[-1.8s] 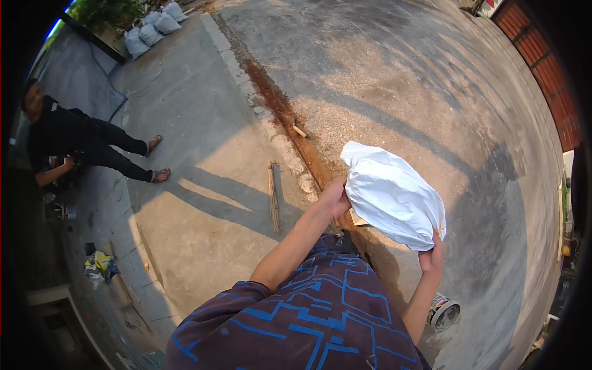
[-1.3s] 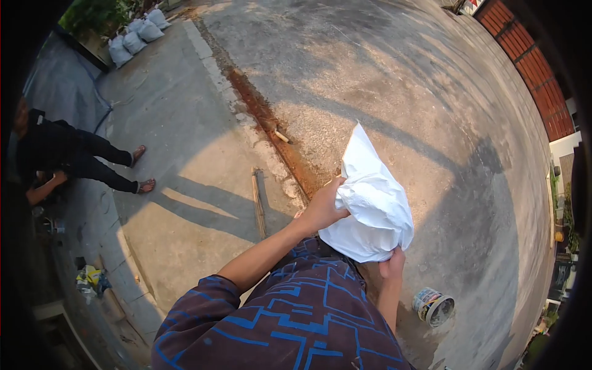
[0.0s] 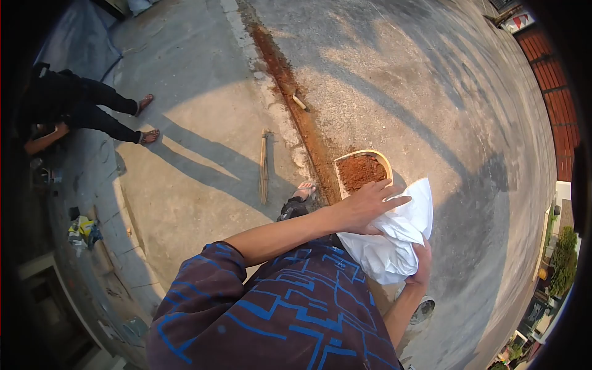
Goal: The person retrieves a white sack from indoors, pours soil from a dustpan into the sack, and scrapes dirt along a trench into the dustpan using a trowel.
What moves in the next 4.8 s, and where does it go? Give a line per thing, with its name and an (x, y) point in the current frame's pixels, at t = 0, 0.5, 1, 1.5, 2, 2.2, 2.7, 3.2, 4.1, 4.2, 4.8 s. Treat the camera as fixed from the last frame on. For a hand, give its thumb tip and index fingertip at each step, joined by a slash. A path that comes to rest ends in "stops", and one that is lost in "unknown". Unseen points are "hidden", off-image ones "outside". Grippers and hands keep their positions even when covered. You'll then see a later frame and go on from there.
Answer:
white woven sack: (393, 233) (387, 184) (377, 208) (366, 217) (361, 231) (365, 224) (335, 175) (341, 139) (344, 113) (349, 117) (442, 161)
left hand: (381, 216)/(400, 190) (386, 204)/(386, 191) (350, 208)/(352, 199) (328, 178)/(332, 173) (314, 197)/(315, 188) (314, 195)/(304, 183) (300, 155)/(314, 151) (316, 117)/(323, 119) (303, 125)/(307, 124) (308, 128)/(308, 125) (453, 175)/(444, 167)
right hand: (420, 242)/(411, 225) (381, 218)/(386, 206) (406, 220)/(406, 213) (405, 233)/(423, 218) (408, 226)/(398, 213) (417, 223)/(403, 208) (387, 190)/(368, 175) (348, 135)/(365, 111) (384, 132)/(381, 127) (388, 139)/(389, 132) (425, 167)/(422, 150)

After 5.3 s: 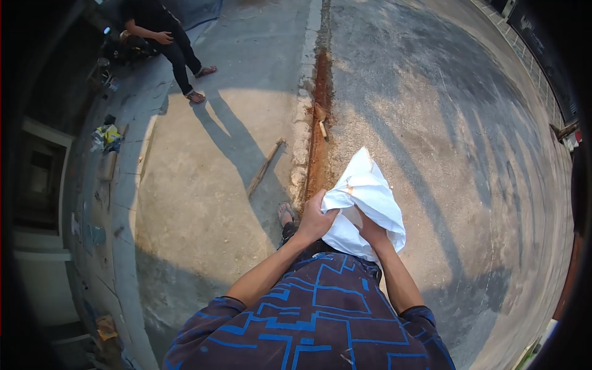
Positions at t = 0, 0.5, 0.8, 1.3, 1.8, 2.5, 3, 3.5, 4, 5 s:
white woven sack: (364, 203) (355, 205) (353, 206) (330, 197) (338, 188) (325, 200) (321, 207) (298, 233) (283, 260) (305, 231)
left hand: (334, 202)/(329, 199) (317, 189)/(311, 191) (330, 210)/(325, 172) (307, 156)/(304, 148) (289, 171)/(288, 164) (284, 191)/(280, 188) (279, 205)/(278, 203) (263, 257)/(261, 253) (259, 287)/(256, 283) (283, 257)/(279, 257)
right hand: (357, 221)/(366, 199) (335, 221)/(342, 200) (338, 231)/(333, 204) (333, 229)/(327, 216) (350, 211)/(362, 197) (339, 217)/(346, 201) unknown

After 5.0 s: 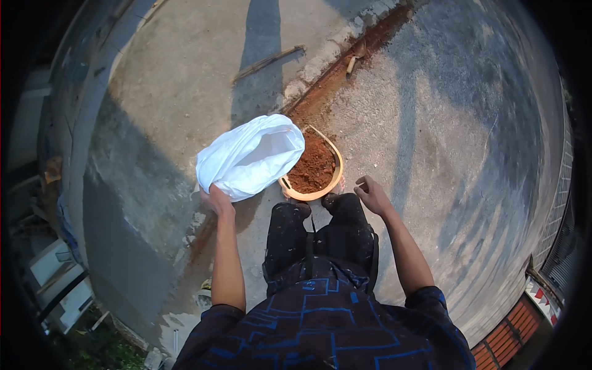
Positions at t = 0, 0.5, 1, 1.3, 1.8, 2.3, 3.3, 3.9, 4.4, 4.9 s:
white woven sack: (250, 157) (266, 116) (271, 119) (271, 120) (262, 129) (261, 129) (268, 139) (270, 139) (276, 143) (279, 139)
left hand: (207, 175)/(207, 170) (247, 137)/(245, 135) (269, 139)/(258, 143) (269, 143)/(258, 145) (262, 155)/(252, 156) (262, 155)/(253, 154) (274, 166)/(266, 161) (272, 160)/(263, 158) (272, 161)/(261, 158) (301, 128)/(297, 125)
right hand: (357, 186)/(359, 181) (333, 142)/(338, 141) (324, 135)/(328, 131) (314, 117)/(316, 113) (312, 125)/(318, 125) (312, 127)/(315, 127) (307, 135)/(308, 132) (311, 137)/(311, 134) stops

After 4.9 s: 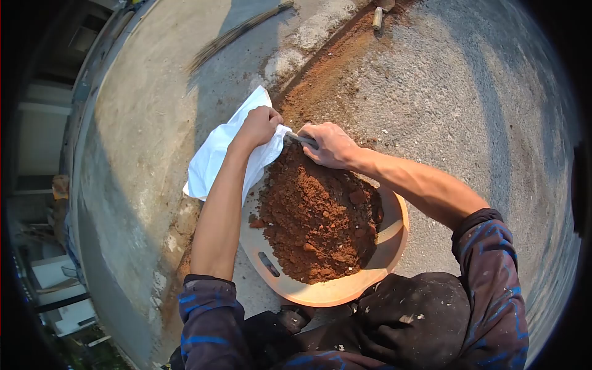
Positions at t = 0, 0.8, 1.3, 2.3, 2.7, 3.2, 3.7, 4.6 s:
white woven sack: (231, 153) (246, 152) (246, 150) (254, 144) (263, 143) (280, 138) stops
left hand: (282, 122)/(278, 120) (293, 118)/(290, 111) (298, 122)/(294, 114) (287, 143)/(286, 130) (301, 158)/(305, 142) (245, 188)/(240, 185) (252, 197)/(241, 199) (243, 194)/(243, 193)
right hand: (305, 142)/(306, 137) (303, 148)/(301, 144) (304, 144)/(309, 127) (315, 132)/(308, 131) (326, 134)/(324, 123) (349, 140)/(344, 129) (352, 143)/(351, 135) (351, 134)/(350, 134)

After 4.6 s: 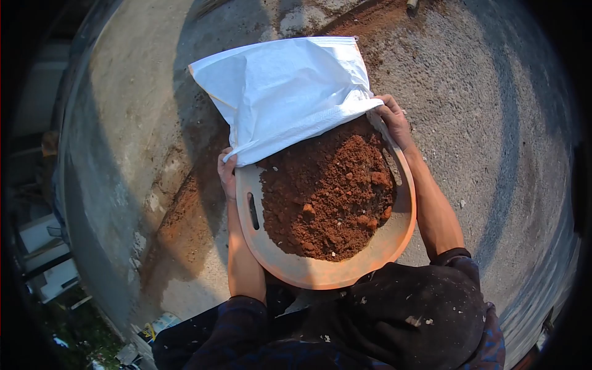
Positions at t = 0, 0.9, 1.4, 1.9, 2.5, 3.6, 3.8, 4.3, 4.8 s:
white woven sack: (287, 94) (305, 91) (309, 89) (313, 65) (314, 220) (300, 243) (317, 236) (365, 227) (381, 220)
orange plastic dustpan: (324, 202) (326, 202) (328, 199) (332, 217) outside outside outside outside outside
left hand: (232, 153)/(233, 152) (237, 158)/(238, 153) (222, 142)/(237, 132) (207, 116)/(229, 114) (158, 259)/(188, 259) (153, 292)/(166, 274) (163, 288)/(180, 271) (176, 266)/(198, 251) (167, 217)/(195, 210)
right hand: (375, 101)/(373, 102) (399, 126)/(395, 122) (409, 104)/(399, 106) (436, 93)/(424, 102) (487, 265)/(467, 289) (480, 296)/(461, 304) (500, 303)/(470, 295) unknown

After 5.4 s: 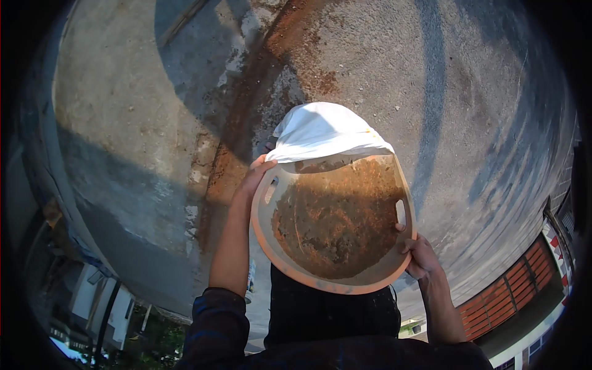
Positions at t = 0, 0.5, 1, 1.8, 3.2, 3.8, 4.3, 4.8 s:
white woven sack: (326, 133) (279, 129) (313, 141) (326, 142) hidden hidden hidden hidden
orange plastic dustpan: (333, 220) (361, 184) (273, 46) (277, 42) stops
left hand: (275, 158)/(277, 153) (274, 157)/(279, 155) (288, 172)/(287, 168) (279, 163)/(279, 159) unknown
right hand: (402, 245)/(397, 224) (420, 272)/(427, 236) (292, 78)/(304, 70) (361, 143)/(363, 139) unknown

